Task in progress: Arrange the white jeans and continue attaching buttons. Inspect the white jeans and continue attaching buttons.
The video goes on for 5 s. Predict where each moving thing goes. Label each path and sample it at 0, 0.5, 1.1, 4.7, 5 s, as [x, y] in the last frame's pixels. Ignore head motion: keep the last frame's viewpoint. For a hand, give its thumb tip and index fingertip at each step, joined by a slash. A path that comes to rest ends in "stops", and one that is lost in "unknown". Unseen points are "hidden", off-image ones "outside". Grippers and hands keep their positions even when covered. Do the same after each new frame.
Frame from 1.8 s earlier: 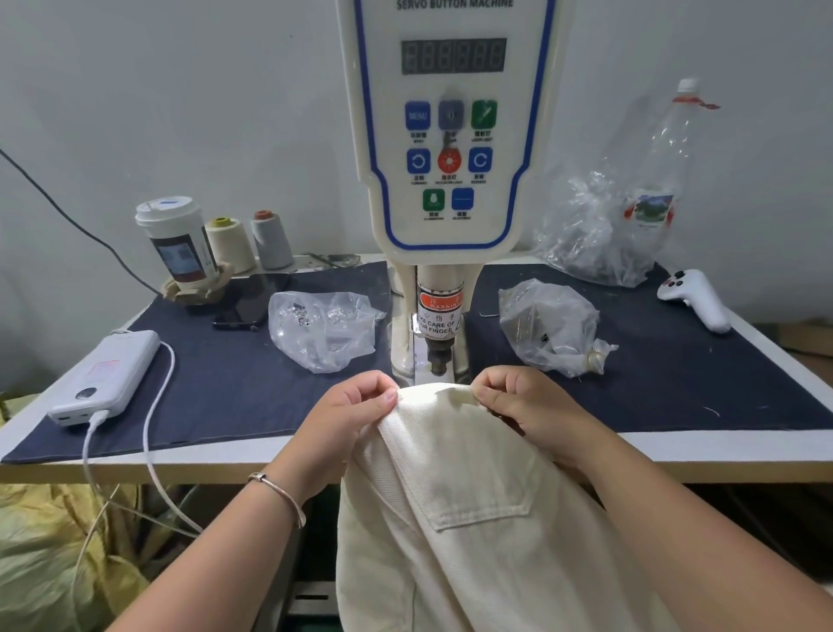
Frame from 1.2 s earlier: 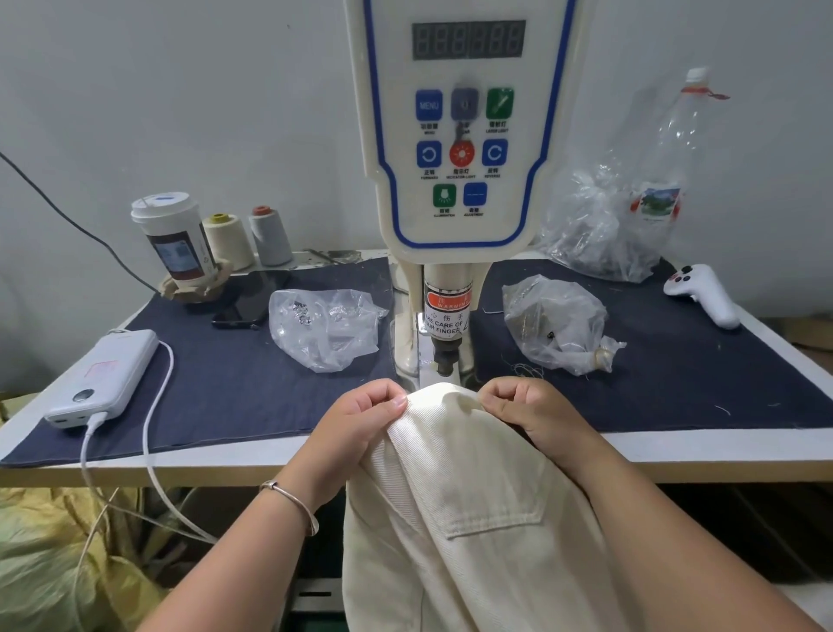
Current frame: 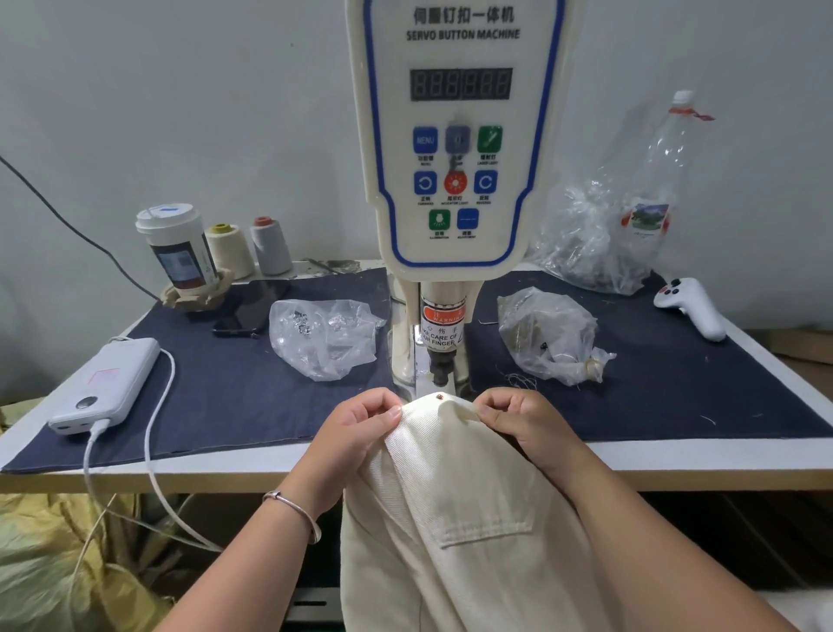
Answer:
white jeans: [469, 528] [498, 585] outside hidden outside
left hand: [404, 411]/[402, 429] [409, 426]/[406, 438] outside/[456, 553] unknown
right hand: [472, 410]/[472, 427] [501, 405]/[504, 416] outside unknown

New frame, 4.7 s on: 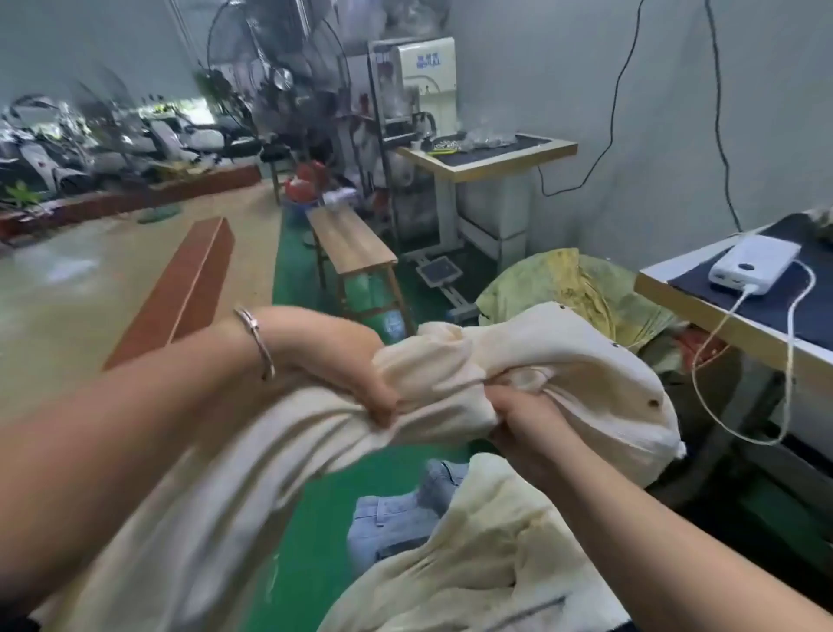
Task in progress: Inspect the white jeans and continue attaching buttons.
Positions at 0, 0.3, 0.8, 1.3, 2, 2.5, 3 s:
white jeans: [442, 384] [537, 502] [538, 550] [545, 556] [762, 567] stops
left hand: [389, 423]/[380, 409] [484, 551]/[468, 530] [519, 542]/[504, 501] [527, 511]/[508, 455] outside unknown
right hand: [462, 404]/[450, 385] [530, 504]/[523, 494] [568, 505]/[594, 534] [589, 528]/[572, 507] outside unknown

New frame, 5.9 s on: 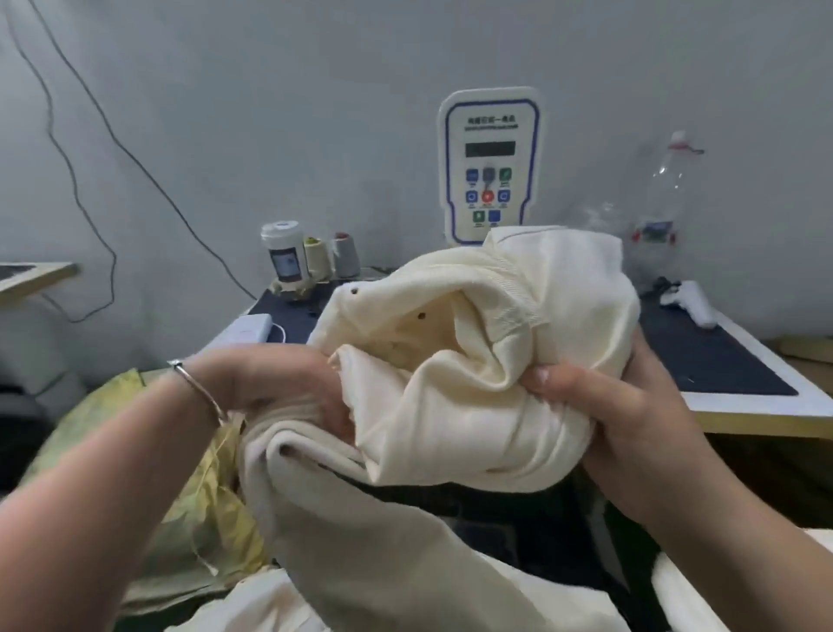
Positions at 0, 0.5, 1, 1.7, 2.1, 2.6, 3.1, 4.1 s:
white jeans: [449, 391] [437, 452] [428, 493] [431, 454] [398, 424] [428, 422] [476, 441] [396, 423]

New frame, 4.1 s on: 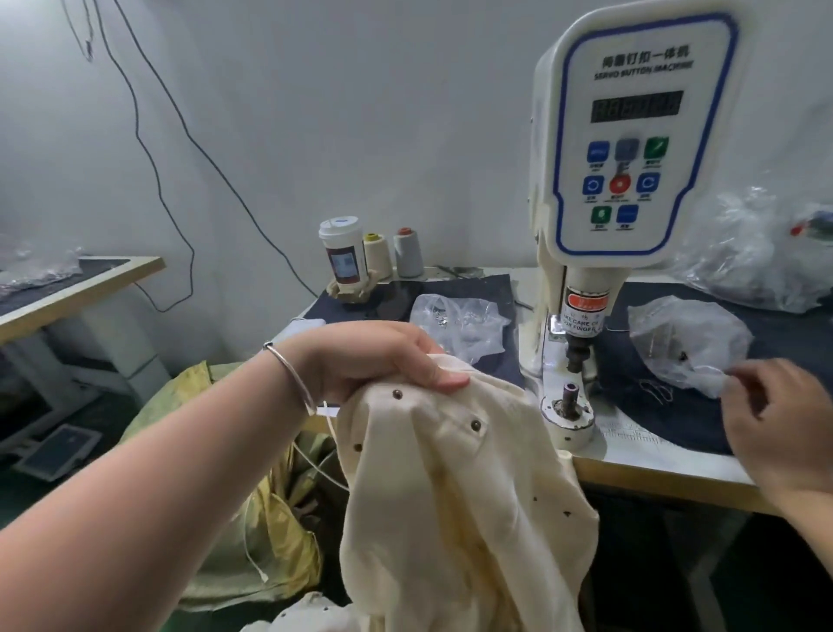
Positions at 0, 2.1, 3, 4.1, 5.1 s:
white jeans: [462, 502] outside outside hidden hidden
left hand: [456, 381]/[453, 403] outside outside outside unknown
right hand: [729, 378]/[727, 379] [233, 545]/[261, 507] outside outside unknown

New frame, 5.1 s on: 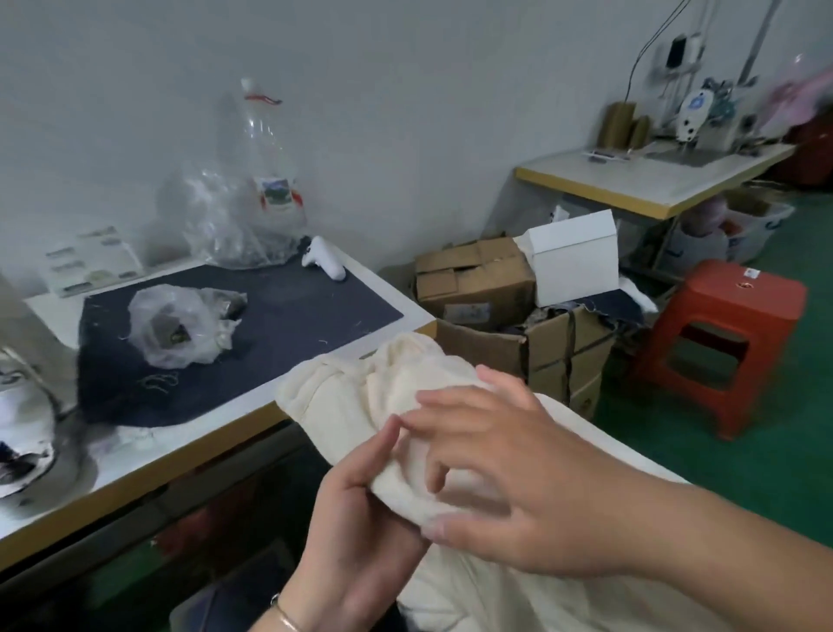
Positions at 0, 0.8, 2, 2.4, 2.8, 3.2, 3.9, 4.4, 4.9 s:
white jeans: [416, 443] [432, 426] hidden hidden hidden hidden outside outside hidden
left hand: [419, 417]/[466, 415] [269, 420]/[325, 337] unknown
right hand: [416, 522]/[438, 488] [450, 405]/[407, 326] unknown

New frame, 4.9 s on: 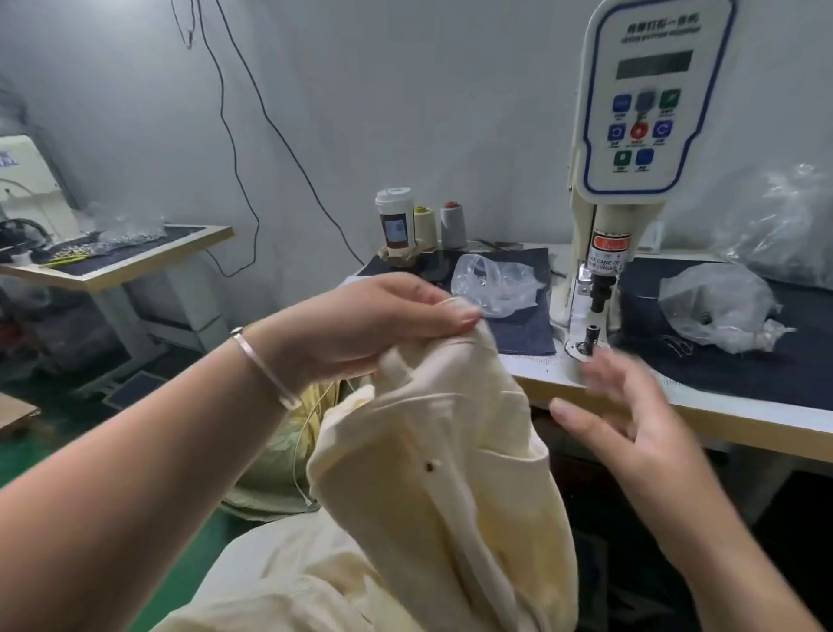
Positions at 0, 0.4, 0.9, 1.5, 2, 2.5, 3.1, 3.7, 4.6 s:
white jeans: [449, 482] [561, 455] [542, 438] [666, 475] [549, 485] [472, 404] [466, 378] [477, 390] [473, 384]
left hand: [474, 318]/[463, 352] [459, 399]/[480, 412] [523, 282]/[545, 308] [504, 460]/[518, 461] [525, 309]/[567, 324] [433, 282]/[437, 279] [460, 269]/[456, 277] [463, 302]/[453, 313] [460, 303]/[449, 313]
right hand: [533, 413]/[567, 349] [608, 372]/[561, 321] [661, 350]/[605, 196] [755, 390]/[718, 356] [556, 435]/[586, 401] [673, 363]/[683, 330] [719, 312]/[710, 316] [695, 317]/[695, 326] [695, 324]/[689, 330]

